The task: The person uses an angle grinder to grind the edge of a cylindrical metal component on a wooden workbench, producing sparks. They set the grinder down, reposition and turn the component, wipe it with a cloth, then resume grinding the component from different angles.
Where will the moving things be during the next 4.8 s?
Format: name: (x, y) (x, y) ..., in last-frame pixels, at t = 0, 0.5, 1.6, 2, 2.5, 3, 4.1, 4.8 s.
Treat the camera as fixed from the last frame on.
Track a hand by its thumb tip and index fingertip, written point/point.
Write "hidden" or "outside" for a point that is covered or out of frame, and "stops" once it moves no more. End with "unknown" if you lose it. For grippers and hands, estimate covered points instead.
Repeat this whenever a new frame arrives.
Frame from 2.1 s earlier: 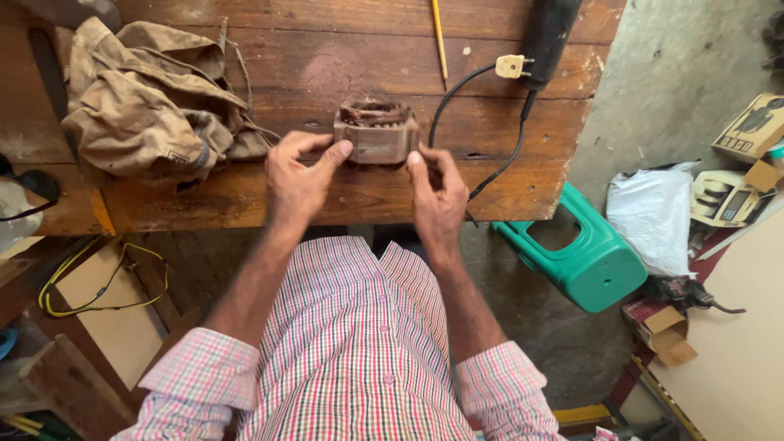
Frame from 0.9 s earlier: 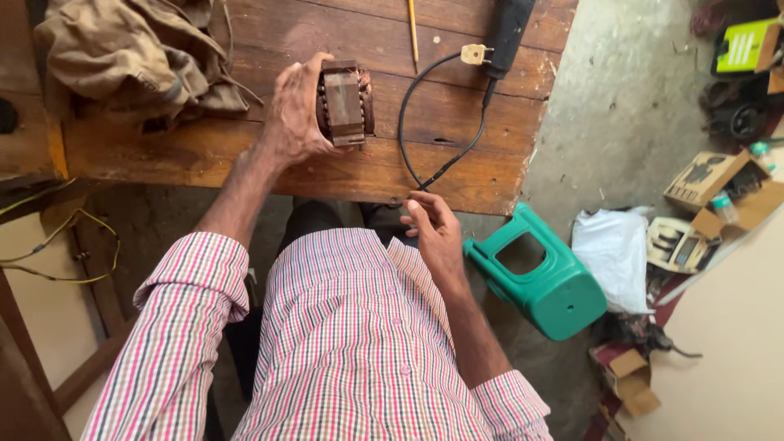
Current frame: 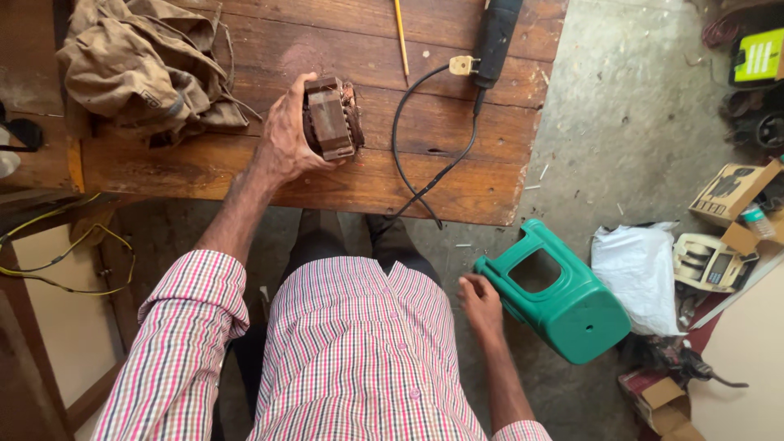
metal motor stator with copper windings: (332, 120) (327, 108) (316, 60) (324, 74) (335, 118) (339, 113) stops
crumpled beige cloth: (147, 71) (147, 71) (147, 71) (147, 71) (147, 71) (160, 61) (187, 83) (190, 58)
left hand: (351, 158)/(316, 72) (339, 155)/(321, 71) (305, 59)/(305, 53) (323, 89)/(306, 40) (358, 161)/(312, 77) (152, 80)/(101, 45) (79, 124)/(89, 113) (19, 169)/(33, 181)
right hand: (462, 281)/(463, 277) (448, 297)/(451, 296) (429, 322)/(428, 320) (429, 311)/(425, 309) (443, 296)/(441, 296) (433, 322)/(425, 307) (163, 1)/(180, 26) (133, 149)/(157, 120)

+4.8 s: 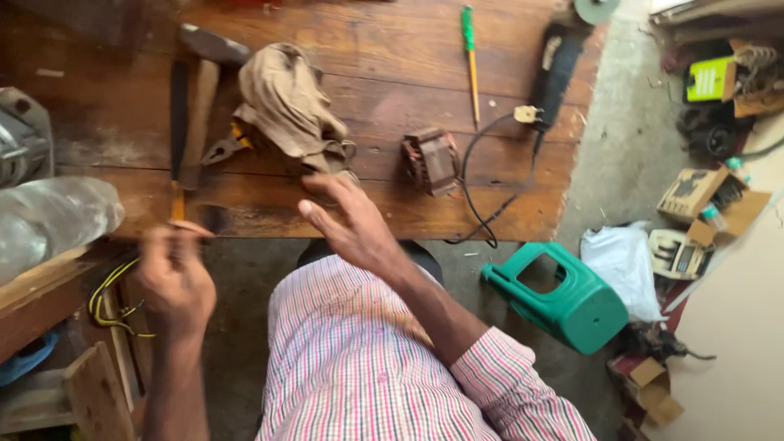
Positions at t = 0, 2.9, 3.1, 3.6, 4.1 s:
black corded angle grinder: (557, 67) (557, 67) (557, 67) (557, 67) (556, 52)
left hand: (187, 232)/(192, 241) outside outside (503, 227)/(508, 205) (513, 120)/(518, 108)
right hand: (305, 211)/(310, 181) outside outside (642, 170)/(636, 153) (547, 67)/(569, 61)

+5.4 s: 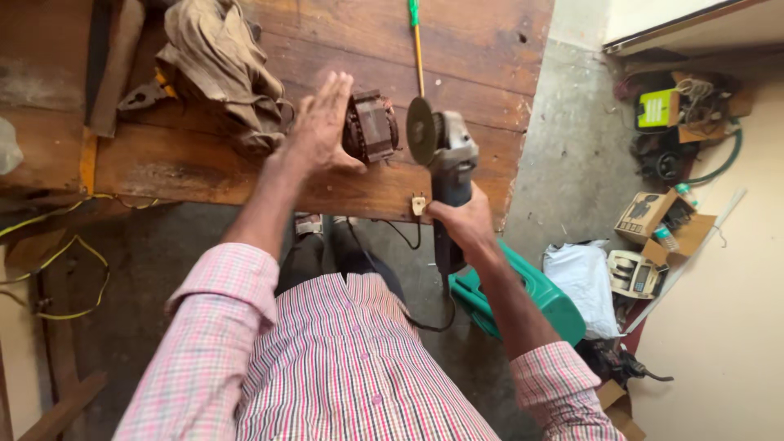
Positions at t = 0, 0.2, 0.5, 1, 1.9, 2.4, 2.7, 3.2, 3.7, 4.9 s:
black corded angle grinder: (450, 181) (445, 179) (442, 175) (433, 180) (427, 150) (432, 200) (450, 266) outside (658, 435) (664, 341)
left hand: (364, 175)/(345, 70) (380, 174)/(355, 79) (369, 139)/(362, 82) (376, 147)/(362, 82) (382, 153)/(363, 78) (382, 165)/(363, 85) (369, 178)/(338, 94) (455, 257)/(428, 241) (459, 261)/(462, 256) (528, 183)/(515, 183)
right hand: (429, 206)/(441, 196) (425, 204)/(437, 190) (424, 199)/(437, 186) (415, 201)/(429, 191) (409, 173)/(422, 171) (415, 225)/(427, 213) (423, 279)/(439, 268) outside/(612, 434) (645, 416)/(637, 407) (645, 327)/(644, 329)

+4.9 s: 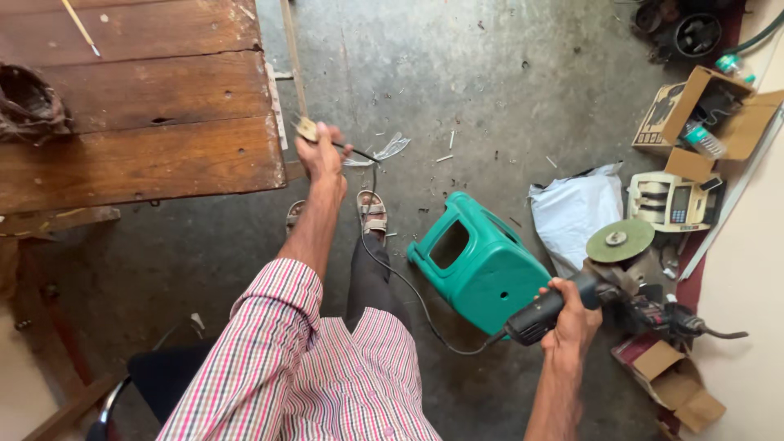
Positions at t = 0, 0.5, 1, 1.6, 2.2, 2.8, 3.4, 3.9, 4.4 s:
metal motor stator with copper windings: (27, 104) (27, 104) (27, 104) (27, 104) (27, 104) (27, 104) (27, 104) (58, 113) (74, 116)
black corded angle grinder: (576, 298) (587, 292) (599, 286) (631, 299) (595, 306) (347, 249) (123, 163) (72, 157) (60, 150)
left hand: (319, 114)/(315, 118) (310, 84)/(294, 91) (302, 114)/(304, 120) (289, 109)/(290, 120) (344, 143)/(349, 148) outside outside (73, 169)/(5, 64) (84, 166)/(27, 73)
right hand: (559, 279)/(563, 282) (569, 274)/(574, 276) (585, 266)/(586, 271) (614, 275)/(614, 281) (579, 289)/(580, 293) (325, 248)/(336, 248) (102, 189)/(133, 169) (50, 184)/(84, 165) (34, 177)/(72, 161)

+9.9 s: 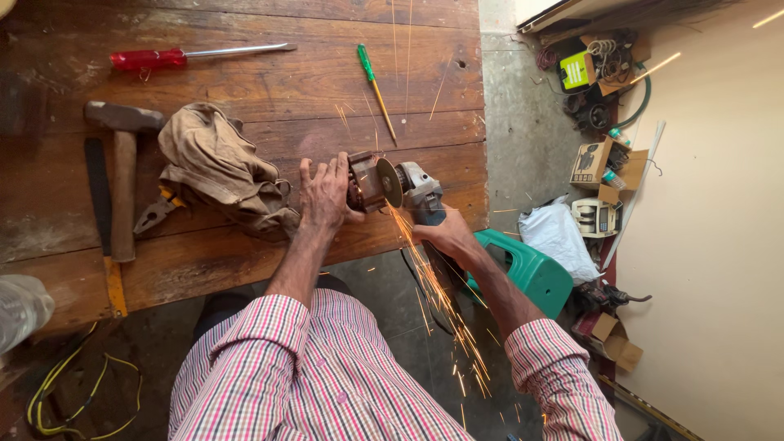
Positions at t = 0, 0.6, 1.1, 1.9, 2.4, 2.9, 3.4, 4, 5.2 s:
metal motor stator with copper windings: (364, 183) (364, 181) (363, 180) (363, 183) (356, 187) (348, 192) (340, 193) (340, 192) (360, 185)
black corded angle grinder: (429, 214) (428, 214) (429, 214) (438, 214) (430, 221) (436, 224) (437, 255) (430, 245) (420, 209)
left hand: (366, 224)/(339, 148) (363, 222)/(339, 148) (368, 227)/(337, 150) (367, 224)/(339, 150) (366, 228)/(333, 155) (347, 236)/(325, 163) (336, 238)/(322, 161) (337, 235)/(321, 160) (363, 229)/(338, 156)
right hand: (415, 235)/(420, 223) (414, 233)/(420, 222) (412, 232)/(414, 221) (423, 230)/(430, 220) (415, 236)/(421, 225) (421, 239)/(425, 228) (423, 265)/(428, 257) (414, 257)/(420, 248) (402, 225)/(410, 219)

